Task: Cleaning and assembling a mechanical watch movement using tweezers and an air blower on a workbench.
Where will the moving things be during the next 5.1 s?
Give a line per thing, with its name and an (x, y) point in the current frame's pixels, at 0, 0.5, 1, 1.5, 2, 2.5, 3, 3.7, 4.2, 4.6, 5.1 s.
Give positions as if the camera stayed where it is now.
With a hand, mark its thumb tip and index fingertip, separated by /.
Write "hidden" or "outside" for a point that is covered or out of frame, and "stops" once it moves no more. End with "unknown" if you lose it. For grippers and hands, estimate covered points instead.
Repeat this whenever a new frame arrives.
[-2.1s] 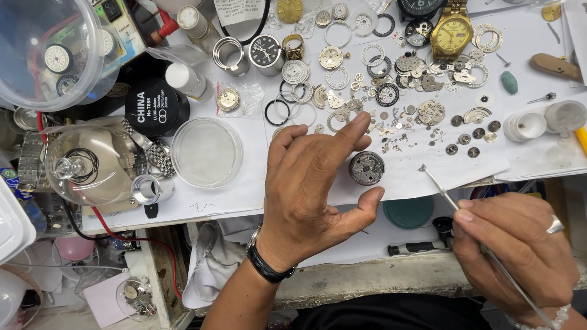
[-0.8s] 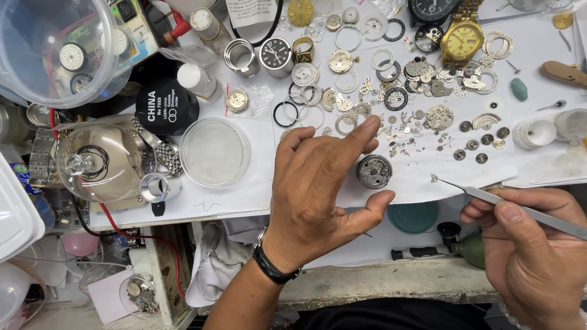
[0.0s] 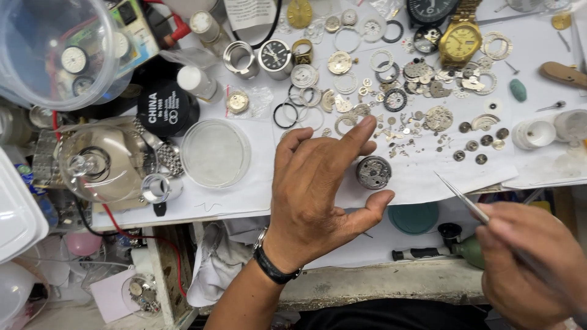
steel tweezers: (509, 242) (495, 239) (479, 230) (461, 240) (476, 233) (468, 240) (466, 243) (441, 250) (442, 247) (448, 240) (447, 243)
watch movement in round metal holder: (373, 172) (369, 178) (363, 182) (361, 182) (362, 182) (361, 182) (365, 182) (367, 181) stops
tiny metal watch part: (434, 175) (401, 194) (359, 188) (314, 199) (358, 185) hidden hidden hidden hidden hidden hidden
left hand: (389, 184)/(367, 126) (377, 186)/(360, 131) (383, 189)/(344, 129) (387, 195)/(348, 127) (387, 196)/(348, 128) (389, 202)/(350, 127) (380, 189)/(354, 133) (391, 194)/(351, 130) (393, 195)/(352, 131) (395, 199)/(353, 127) (395, 203)/(354, 126)
right hand: (486, 231)/(490, 220) (476, 228)/(485, 224) (452, 214)/(475, 214) (426, 207)/(460, 248) (440, 205)/(441, 218) (430, 213)/(441, 211) (436, 222)/(447, 216) (414, 221)/(417, 220) (415, 221)/(419, 217) (421, 217)/(427, 211) (419, 214)/(421, 218)

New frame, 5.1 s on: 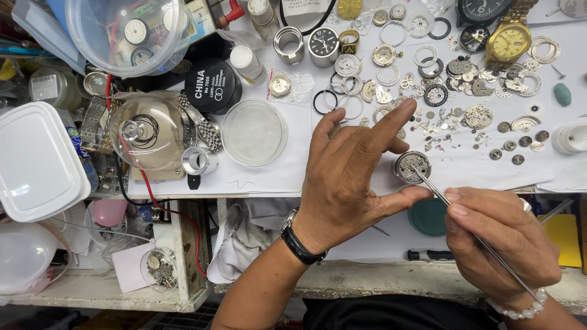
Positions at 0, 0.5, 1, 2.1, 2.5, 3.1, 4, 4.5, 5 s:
steel tweezers: (478, 237) (511, 230) (506, 230) (473, 245) (472, 245) (495, 241) (492, 236) (488, 238) (503, 242)
watch movement in round metal holder: (413, 168) (405, 156) (402, 150) (415, 165) (418, 165) (417, 158) (417, 141) (417, 142) (419, 160)
left hand: (434, 191)/(404, 111) (412, 165)/(394, 104) (405, 161)/(395, 99) (433, 182)/(398, 113) (435, 182)/(399, 111) (430, 168)/(401, 114) (431, 151)/(394, 97) (431, 154)/(395, 99) (433, 168)/(406, 110)
right hand: (450, 207)/(453, 211) (485, 210)/(494, 198) (477, 213)/(485, 199) (445, 213)/(448, 212) (445, 215)/(446, 211) (468, 222)/(481, 210) (469, 222)/(480, 205) (465, 222)/(475, 207) (475, 227)/(487, 212)

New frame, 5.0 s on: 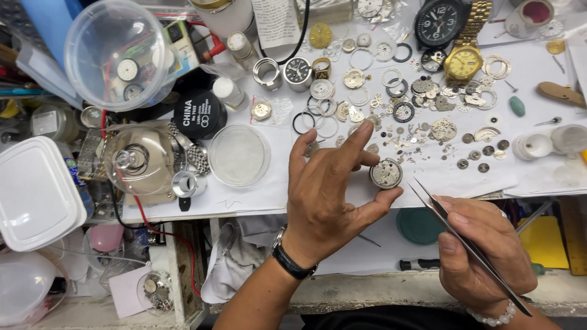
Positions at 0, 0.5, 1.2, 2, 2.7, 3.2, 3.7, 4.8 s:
steel tweezers: (471, 248) (493, 238) (466, 219) (468, 222) (467, 223) (465, 221) (461, 220) (457, 238)
watch movement in round metal holder: (386, 174) (385, 174) (385, 174) (375, 191) (397, 169) (390, 181) (385, 181) (384, 175)
left hand: (400, 181)/(364, 131) (411, 190)/(368, 128) (409, 189)/(362, 124) (397, 199)/(360, 145) (412, 189)/(379, 127) (404, 186)/(374, 141) (396, 186)/(373, 141) (398, 183)/(372, 136)
right hand: (446, 234)/(456, 220) (469, 216)/(493, 208) (444, 209)/(463, 199) (445, 218)/(462, 198) (446, 210)/(458, 201) (444, 206)/(460, 204) (441, 207)/(459, 203) (435, 216)/(439, 215)

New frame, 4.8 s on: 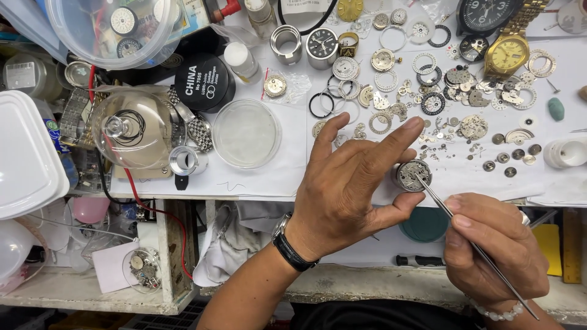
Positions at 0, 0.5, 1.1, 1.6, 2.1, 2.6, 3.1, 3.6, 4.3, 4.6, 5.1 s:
steel tweezers: (478, 248) (479, 247) (484, 239) (470, 235) (476, 243) (473, 264) (472, 262) (463, 255) (516, 244) (520, 236) (519, 229)
watch movement in round metal holder: (414, 175) (415, 176) (416, 183) (412, 178) (413, 180) (417, 184) (418, 181) (418, 181) (426, 175) (420, 173) (416, 175)
left hand: (425, 185)/(410, 130) (427, 187)/(413, 130) (435, 200)/(409, 131) (440, 190)/(406, 129) (429, 187)/(415, 140) (414, 195)/(404, 128) (416, 189)/(412, 129) (417, 187)/(419, 134) (436, 190)/(421, 125) (427, 182)/(416, 120) (443, 216)/(386, 104)
right hand: (455, 222)/(460, 221) (457, 222)/(461, 223) (467, 246)/(481, 212) (451, 243)/(458, 205) (449, 230)/(458, 217) (446, 240)/(451, 232) (446, 240)/(444, 226) (441, 229)/(440, 228) (486, 235)/(490, 204) (490, 242)/(490, 217) (485, 220)/(491, 203)

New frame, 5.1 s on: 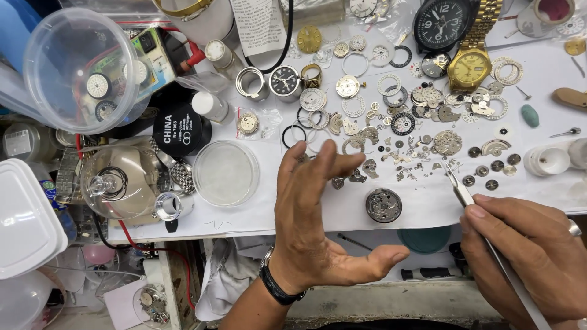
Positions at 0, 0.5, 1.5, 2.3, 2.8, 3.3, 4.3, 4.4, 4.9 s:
steel tweezers: (496, 251) (494, 248) (445, 228) (439, 235) (431, 223) (516, 259) (486, 284) (479, 287) (483, 289)
tiny metal watch plate: hidden hidden hidden hidden (376, 144) (410, 207) (423, 208) stops
left hand: (407, 251)/(328, 151) (382, 277)/(278, 164) (404, 215)/(350, 154) (399, 219)/(349, 162) (400, 221)/(351, 162) (392, 210)/(349, 161) (396, 211)/(353, 162) stops
right hand: (463, 241)/(466, 225) (464, 225)/(477, 210) (425, 227)/(420, 190) (417, 214)/(416, 205) (412, 207)/(411, 197) (493, 242)/(507, 235) (462, 260)/(466, 253) (457, 260)/(461, 255) (457, 264)/(460, 255)

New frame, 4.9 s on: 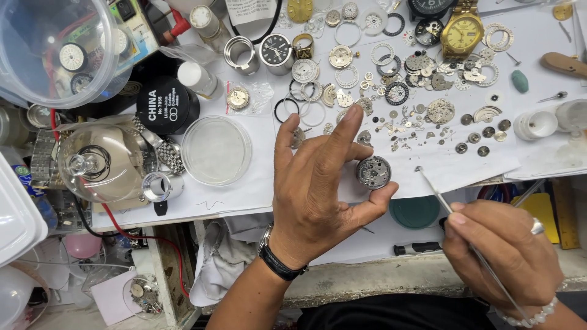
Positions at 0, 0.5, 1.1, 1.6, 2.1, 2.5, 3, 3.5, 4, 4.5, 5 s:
steel tweezers: (476, 248) (466, 248) (457, 243) (500, 248) (509, 246) (480, 245) (476, 244) (494, 283) (446, 285) (393, 252) (389, 243)
tiny metal watch plate: (417, 169) (417, 166) (413, 162) (426, 168) (439, 171) (430, 168) (434, 174) (482, 205) (475, 214) (441, 193) (427, 185)
teal lump of cleaning putty: (519, 82) (519, 82) (519, 82) (519, 82) (519, 82) (519, 82) (519, 82) (519, 82) (519, 82) (526, 72) (433, 174)
left hand: (392, 173)/(353, 120) (394, 173)/(355, 119) (396, 176)/(356, 119) (399, 179)/(357, 122) (401, 180)/(362, 121) (403, 178)/(363, 121) (418, 212)/(375, 157) (473, 257)/(493, 249) (449, 235)/(460, 244) (408, 224)/(420, 225) (409, 216)/(412, 220)
right hand: (450, 227)/(454, 217) (449, 229)/(447, 222) (440, 227)/(437, 216) (466, 219)/(470, 210) (476, 220)/(488, 217) (460, 231)/(461, 220) (458, 225)/(458, 223) (472, 252)/(470, 252) (577, 121)/(569, 108) (524, 79)/(535, 69) (449, 178)/(439, 165)

